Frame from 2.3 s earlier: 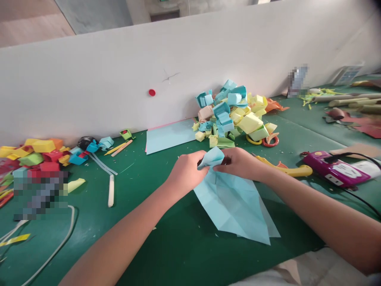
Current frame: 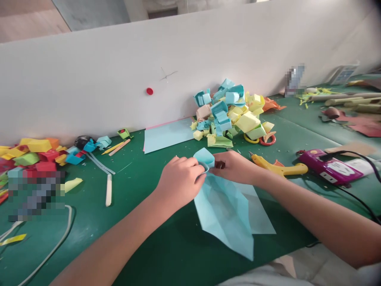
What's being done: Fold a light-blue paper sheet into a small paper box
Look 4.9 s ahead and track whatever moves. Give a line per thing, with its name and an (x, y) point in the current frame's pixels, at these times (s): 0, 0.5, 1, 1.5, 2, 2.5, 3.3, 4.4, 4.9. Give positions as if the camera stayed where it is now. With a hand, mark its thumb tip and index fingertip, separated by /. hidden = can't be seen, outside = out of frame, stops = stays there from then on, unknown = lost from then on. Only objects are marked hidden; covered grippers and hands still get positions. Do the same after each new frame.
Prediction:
creased light-blue paper sheet: (223, 203) (223, 205) (220, 202) (210, 194) (219, 203) (220, 206) (219, 206) (215, 204) (220, 193)
left hand: (202, 173)/(199, 178) (203, 171)/(207, 176) (198, 174)/(200, 175) (193, 170)/(194, 176) (203, 174)/(206, 177) (204, 174)/(193, 167) (204, 167)/(207, 168) (204, 174)/(204, 170) (200, 170)/(199, 165)
right hand: (211, 171)/(215, 172) (211, 174)/(220, 174) (213, 169)/(219, 170) (213, 167)/(219, 169) (213, 171)/(218, 172) (212, 174)/(220, 174) (211, 174)/(217, 174) (212, 174)/(212, 172) (220, 169)/(213, 167)

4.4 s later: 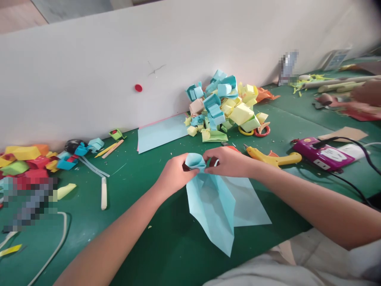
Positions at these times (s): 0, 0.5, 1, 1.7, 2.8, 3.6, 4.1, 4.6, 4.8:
creased light-blue paper sheet: (210, 200) (215, 188) (219, 191) (198, 171) (199, 162) (208, 188) (208, 190) (201, 184) (202, 182)
left hand: (198, 171)/(198, 167) (194, 167)/(193, 162) (192, 163)/(186, 157) (177, 154)/(170, 148) (181, 155)/(180, 152) (192, 162)/(189, 169) (194, 166)/(200, 168) (189, 158)/(188, 159) (188, 158)/(188, 159)
right hand: (207, 170)/(206, 169) (214, 165)/(207, 163) (214, 164)/(210, 162) (213, 152)/(214, 148) (209, 148)/(206, 140) (209, 152)/(209, 150) (206, 155)/(207, 152) (207, 162)/(199, 166) (206, 164)/(194, 160)

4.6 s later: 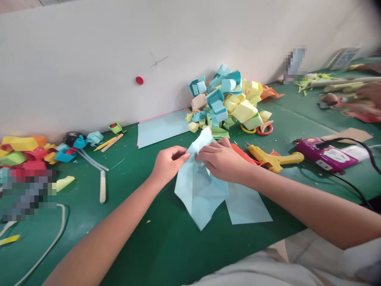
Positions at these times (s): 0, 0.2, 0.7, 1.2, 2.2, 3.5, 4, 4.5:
creased light-blue paper sheet: (201, 181) (202, 179) (204, 183) (215, 185) (207, 185) (206, 197) (202, 201) (203, 204)
left hand: (189, 154)/(188, 155) (188, 154)/(188, 156) (186, 162)/(188, 162) (194, 168)/(193, 171) (189, 158)/(180, 166) (198, 161)/(188, 161) (196, 165)/(189, 168) (193, 170)/(191, 172)
right hand: (208, 159)/(199, 162) (207, 161)/(194, 157) (210, 155)/(205, 139) (206, 163)/(196, 157) (206, 151)/(202, 145) (202, 158)/(202, 159) (206, 162)/(202, 160) (203, 163)/(200, 164)

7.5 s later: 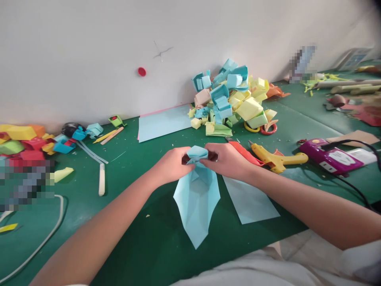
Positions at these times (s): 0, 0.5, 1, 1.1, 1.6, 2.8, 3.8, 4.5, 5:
creased light-blue paper sheet: (197, 195) (196, 202) (190, 199) (190, 198) (187, 196) (187, 199) (188, 196) (181, 185) (169, 191)
left hand: (193, 166)/(196, 164) (195, 166)/(191, 168) (195, 164)/(191, 166) (196, 164)/(193, 165) (200, 163)/(194, 166) (199, 165)/(193, 168) (170, 167)/(175, 153) (153, 170)/(147, 175) (165, 171)/(169, 163)
right hand: (202, 162)/(210, 161) (200, 163)/(212, 164) (205, 160)/(217, 163) (205, 160)/(217, 163) (209, 164)/(215, 163) (202, 165)/(205, 162) (215, 166)/(199, 136) (209, 184)/(189, 180) (214, 169)/(197, 179)

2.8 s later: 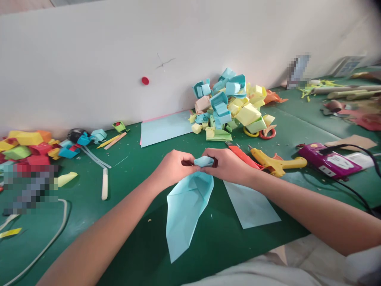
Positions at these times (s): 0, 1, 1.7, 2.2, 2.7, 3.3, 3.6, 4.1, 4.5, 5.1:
creased light-blue paper sheet: (189, 203) (190, 200) (182, 189) (171, 195) (170, 188) (205, 209) (202, 194) (196, 182) (202, 180) (203, 177)
left hand: (200, 169)/(195, 172) (172, 171)/(177, 157) (156, 175)/(150, 179) (167, 175)/(171, 168) (164, 178)/(161, 165) (192, 199)/(198, 189) (185, 180)/(178, 158) (178, 154)/(177, 153) (186, 150)/(184, 147) (187, 143)/(184, 146)
right hand: (203, 169)/(206, 166) (216, 170)/(200, 141) (210, 188)/(190, 184) (214, 173)/(198, 183) (198, 170)/(204, 164) (195, 174)/(198, 158) (203, 156)/(210, 166) (204, 153)/(208, 155) (206, 153)/(204, 153) (211, 153)/(201, 148)

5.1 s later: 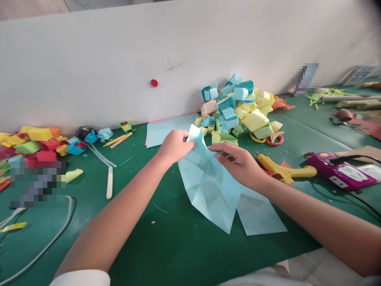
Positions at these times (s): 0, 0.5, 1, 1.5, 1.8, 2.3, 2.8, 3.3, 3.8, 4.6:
creased light-blue paper sheet: (210, 181) (214, 180) (217, 178) (217, 185) (223, 194) (214, 188) (215, 198) (216, 194) (222, 193) (219, 195)
left hand: (194, 146)/(192, 148) (196, 145)/(193, 147) (197, 144)/(195, 146) (204, 145)/(196, 136) (209, 151)/(207, 151) (199, 149)/(201, 129) (203, 162)/(212, 132) (203, 162)/(213, 132) (207, 166)/(218, 134) (203, 161)/(209, 141)
right hand: (219, 157)/(209, 151) (221, 152)/(215, 148) (228, 143)/(226, 143) (223, 152)/(221, 155) (220, 158)/(217, 161) (216, 158)/(210, 158) (212, 167)/(207, 166) (212, 166)/(215, 159) (213, 162)/(216, 161) (214, 163)/(223, 169)

